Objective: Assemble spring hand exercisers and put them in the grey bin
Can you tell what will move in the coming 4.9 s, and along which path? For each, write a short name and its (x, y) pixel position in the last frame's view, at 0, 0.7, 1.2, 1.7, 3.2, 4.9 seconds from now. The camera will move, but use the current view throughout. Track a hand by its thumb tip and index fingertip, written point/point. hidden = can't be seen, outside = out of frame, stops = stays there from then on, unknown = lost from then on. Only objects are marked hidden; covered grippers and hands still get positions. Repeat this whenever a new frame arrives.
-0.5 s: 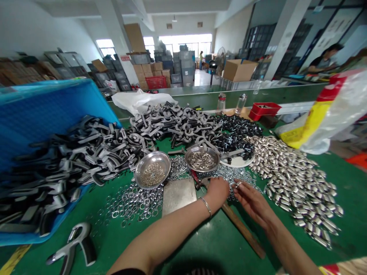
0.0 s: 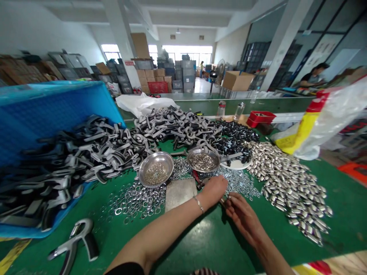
silver coil spring: (226, 197) (189, 212) (186, 206) (183, 201) (122, 222) hidden
small metal washer: (222, 199) (187, 212) hidden hidden hidden hidden
left hand: (221, 186)/(223, 186) (187, 214)/(191, 211) (143, 190)/(143, 185) (103, 177)/(97, 171) (130, 219)/(136, 225) unknown
right hand: (232, 197)/(231, 195) (193, 209)/(192, 205) unknown

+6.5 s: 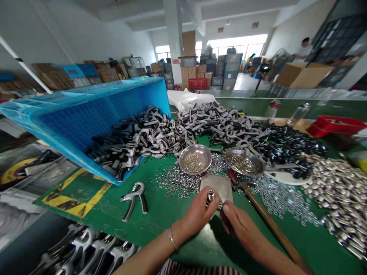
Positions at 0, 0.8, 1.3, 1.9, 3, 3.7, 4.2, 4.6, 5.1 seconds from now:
silver coil spring: (210, 196) (206, 198) (213, 204) (212, 203) (223, 184) stops
short grey-black handle with adjusting knob: (222, 213) (220, 216) (220, 219) (219, 218) (212, 186) stops
small metal rivet pin: hidden hidden hidden hidden hidden hidden hidden (242, 157) (217, 182)
left hand: (217, 197)/(218, 201) (212, 201)/(213, 206) (219, 205)/(220, 205) (217, 201)/(218, 205) (240, 165)/(239, 166) (243, 162)/(245, 164) (235, 162)/(236, 163) (240, 159)/(241, 161) (218, 179)/(216, 181)
right hand: (221, 206)/(220, 224) (217, 216)/(217, 229) (220, 213)/(217, 232) (221, 210)/(219, 226) (231, 223)/(226, 230) (250, 214)/(244, 221) (244, 217)/(240, 222) (243, 216)/(239, 221) (259, 213)/(257, 207)

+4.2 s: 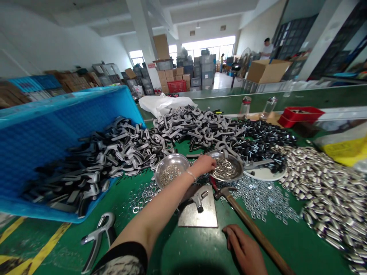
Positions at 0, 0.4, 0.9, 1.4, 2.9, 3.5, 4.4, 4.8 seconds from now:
wooden-handled claw hammer: (249, 223) (249, 223) (245, 222) (243, 218) hidden (239, 236) stops
silver coil spring: (204, 195) (204, 195) (204, 195) (204, 195) (205, 200) (218, 211) (213, 241) (210, 248)
short grey-black handle with adjusting knob: (193, 200) (193, 200) (194, 202) (196, 204) (190, 204) (212, 221) (207, 257) (200, 263)
hooked grey-black handle: hidden hidden hidden hidden (181, 131) (181, 210) (192, 255) outside
small metal rivet pin: hidden (220, 160) (196, 195) (199, 196) hidden hidden hidden hidden
left hand: (214, 167)/(215, 168) (218, 163)/(220, 165) (196, 192)/(195, 194) (202, 199)/(198, 195) (182, 135)/(180, 134) (179, 206)/(183, 202) (196, 253)/(202, 250) outside/(200, 260)
right hand: (227, 231)/(224, 236) (226, 231)/(223, 236) (243, 222)/(241, 213) (244, 227)/(239, 216) (206, 199)/(205, 199) (218, 213)/(217, 209) (214, 246)/(216, 245) (209, 259)/(209, 252)

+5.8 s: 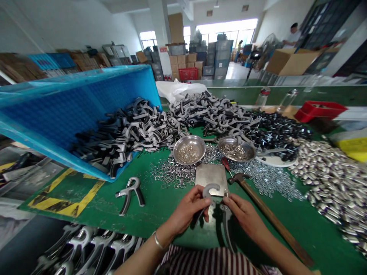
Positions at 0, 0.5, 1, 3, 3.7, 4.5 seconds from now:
wooden-handled claw hammer: (267, 214) (267, 214) (267, 214) (267, 214) (262, 207) (258, 201)
silver coil spring: (226, 195) (226, 192) (224, 201) (214, 174) (218, 174) (218, 175)
short grey-black handle with adjusting knob: (227, 222) (226, 221) (222, 224) (205, 183) (208, 184) (211, 184)
hooked grey-black handle: (205, 200) (206, 208) (209, 209) (204, 175) (209, 171) hidden
small metal rivet pin: hidden hidden hidden (240, 145) (221, 172) hidden
left hand: (210, 199)/(210, 196) (210, 194)/(213, 200) (216, 204)/(217, 205) (216, 151)/(216, 150) (209, 171)/(210, 173) (215, 175)/(216, 178)
right hand: (223, 199)/(226, 210) (222, 197)/(224, 202) (222, 205)/(219, 208) (235, 140)/(236, 138) (223, 169)/(225, 174) (243, 187)/(249, 188)

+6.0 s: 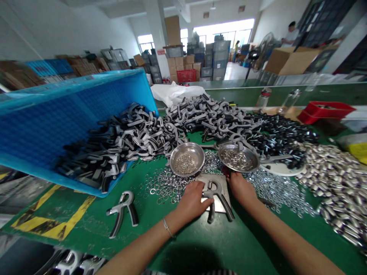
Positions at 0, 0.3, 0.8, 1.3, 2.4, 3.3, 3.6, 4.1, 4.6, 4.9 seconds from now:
short grey-black handle with adjusting knob: (211, 205) (208, 200) (208, 197) (208, 198) (209, 203) (209, 203) (209, 203) stops
small metal rivet cap: hidden hidden hidden hidden hidden (179, 186) (195, 194) (207, 189) hidden hidden
left hand: (213, 200)/(208, 187) (214, 202)/(211, 189) (214, 201)/(209, 189) (214, 202)/(210, 189) (180, 163)/(180, 165) (178, 187)/(179, 185) (197, 196)/(195, 194) (208, 190)/(208, 191) (212, 191)/(211, 191) (212, 193)/(212, 192)
right hand: (228, 177)/(229, 177) (233, 184)/(235, 183) (221, 177)/(223, 180) (218, 183)/(221, 184) (187, 167)/(189, 166) (218, 185)/(218, 189) (215, 192)/(215, 193) (219, 195)/(212, 193) (226, 202)/(212, 192) (227, 202)/(214, 192)

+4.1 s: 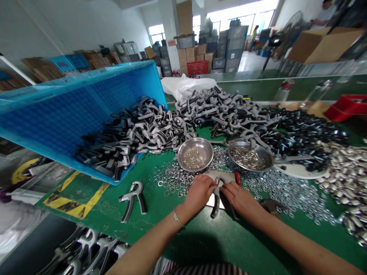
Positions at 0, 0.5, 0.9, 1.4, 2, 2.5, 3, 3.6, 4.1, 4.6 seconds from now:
wooden-handled claw hammer: (281, 225) (281, 225) (281, 225) (284, 235) (289, 234) (276, 237) (252, 207) (257, 213) (252, 213) (256, 216)
left hand: (216, 187)/(215, 188) (220, 188)/(219, 189) (219, 190)/(219, 189) (213, 198)/(220, 189) (210, 197)/(219, 188) (214, 189)/(214, 186) (212, 192)/(211, 188) (214, 186)/(216, 186) (189, 158)/(189, 160) (194, 159)/(196, 158)
right hand: (227, 193)/(220, 190) (234, 200)/(220, 190) (235, 201)/(221, 190) (284, 247)/(282, 230) (284, 245)/(275, 242) (274, 243)/(263, 236) (248, 208)/(249, 216) (249, 211)/(249, 218) (238, 212)/(243, 215) (252, 207)/(256, 217)

